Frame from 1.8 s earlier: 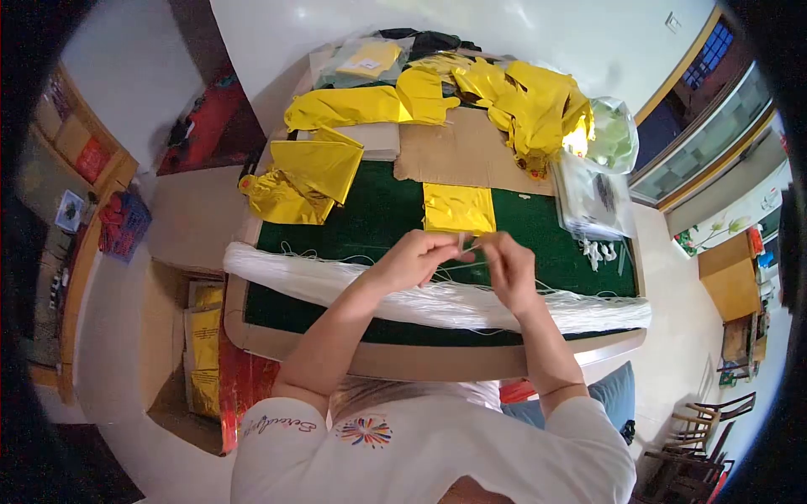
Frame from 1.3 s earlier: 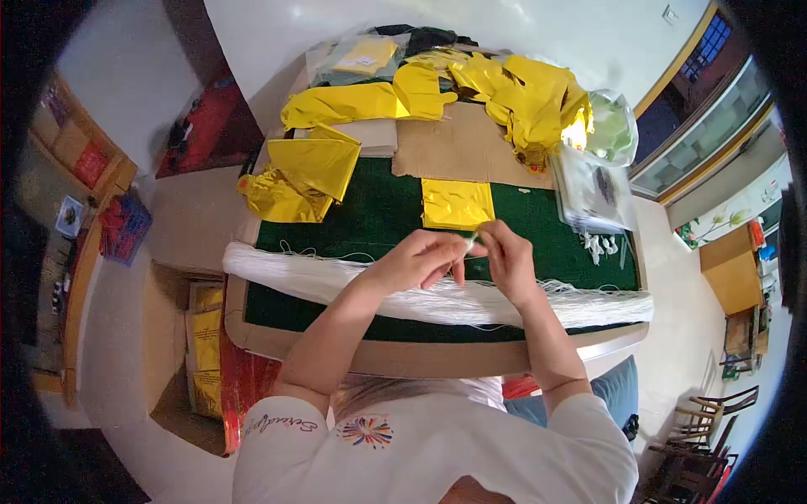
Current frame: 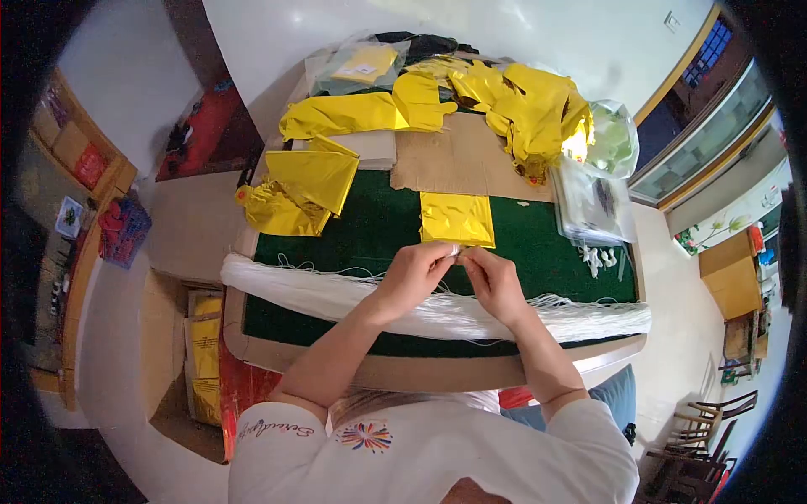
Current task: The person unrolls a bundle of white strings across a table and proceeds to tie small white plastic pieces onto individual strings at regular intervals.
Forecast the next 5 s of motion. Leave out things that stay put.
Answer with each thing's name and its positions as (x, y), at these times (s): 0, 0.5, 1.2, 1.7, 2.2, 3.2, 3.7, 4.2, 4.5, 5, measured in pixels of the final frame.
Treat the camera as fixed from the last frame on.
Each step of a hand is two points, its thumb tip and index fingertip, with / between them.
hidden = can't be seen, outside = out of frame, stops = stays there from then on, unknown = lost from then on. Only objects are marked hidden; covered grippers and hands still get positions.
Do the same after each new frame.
white string wound into a small coil: (454, 251) (453, 258) (458, 258) (466, 279) (456, 266) (478, 252) (574, 253) stops
left hand: (452, 252)/(460, 238) (453, 264)/(452, 266) (455, 267)/(453, 262) (453, 274)/(452, 273) (452, 265)/(450, 260) (455, 260)/(461, 250) (449, 255)/(452, 249) (438, 283)/(437, 276) (438, 270)/(437, 267) (436, 271)/(432, 271)
right hand: (466, 263)/(462, 256) (458, 272)/(458, 254) (467, 260)/(469, 257) (473, 266)/(472, 260) (465, 270)/(465, 262) (486, 252)/(489, 249) (575, 253)/(580, 249) (513, 258)/(514, 253) (459, 266)/(459, 260) (466, 265)/(467, 261)

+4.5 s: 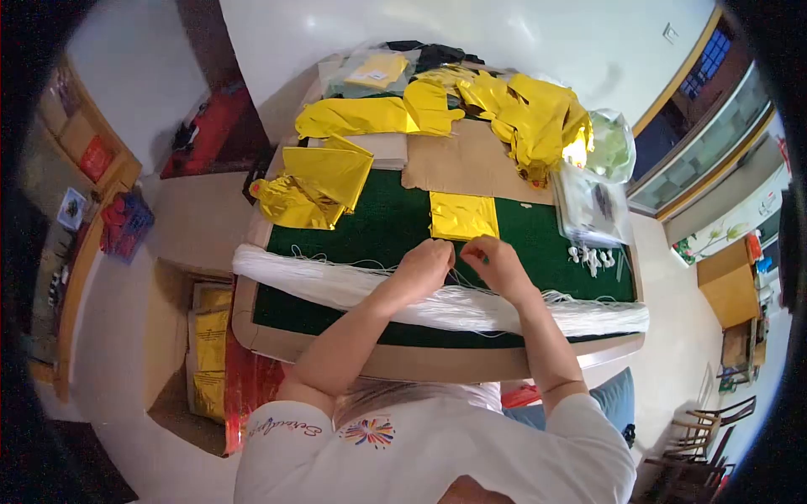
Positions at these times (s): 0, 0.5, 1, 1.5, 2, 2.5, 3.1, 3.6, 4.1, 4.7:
white string wound into a small coil: (454, 271) (457, 263) (482, 274) (428, 231) (452, 254) (475, 253) (467, 257) (440, 259) (463, 241) (456, 232)
left hand: (447, 264)/(446, 260) (446, 263)/(442, 264) (476, 259)/(490, 267) (370, 178)/(372, 188) (453, 230)/(466, 241) (473, 250)/(479, 266) (465, 252)/(463, 261) (449, 222)/(457, 223) (462, 242)/(472, 255) (457, 226)/(467, 229)
right hand: (467, 259)/(467, 254) (475, 258)/(475, 254) (505, 227)/(466, 234) (468, 255)/(464, 264) (461, 285)/(461, 285) (481, 248)/(479, 248) (469, 262)/(477, 254) (447, 327)/(445, 326) (452, 287)/(446, 281) (450, 285)/(452, 281)

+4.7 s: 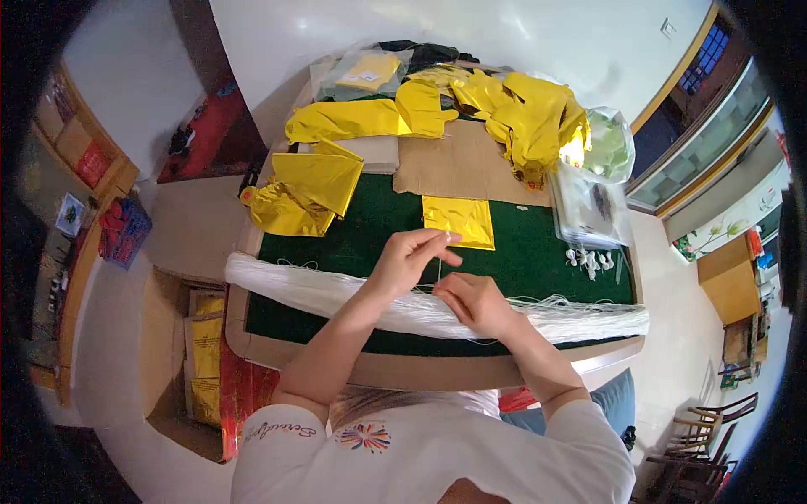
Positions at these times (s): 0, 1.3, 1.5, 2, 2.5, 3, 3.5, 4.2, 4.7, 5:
white string wound into a small coil: (446, 241) (465, 269) (448, 237) (461, 271) (450, 234) (453, 263) (451, 272) (448, 239) (458, 246) (475, 281)
left hand: (447, 234)/(457, 236) (459, 280)/(483, 270) (450, 254)/(463, 238) (453, 289)/(470, 281) (449, 261)/(459, 235) (453, 269)/(455, 271) (446, 242)/(464, 257) (441, 246)/(437, 241) (449, 249)/(447, 247) (463, 276)/(461, 271)
right hand: (441, 295)/(443, 291) (470, 265)/(467, 257) (450, 293)/(444, 291) (478, 261)/(475, 255) (469, 269)/(462, 268) (463, 271)/(463, 259) (472, 272)/(473, 265) (467, 264)/(464, 261) (454, 281)/(455, 276) (468, 263)/(471, 256)

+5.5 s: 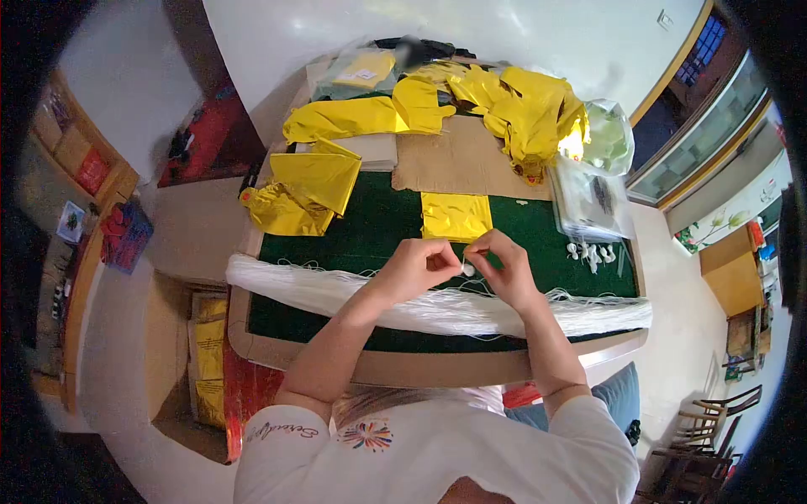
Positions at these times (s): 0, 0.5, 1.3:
white string wound into a small coil: (468, 268) (455, 251) (462, 241)
left hand: (454, 266)/(450, 264) (446, 251)/(444, 248) (454, 250)/(450, 248)

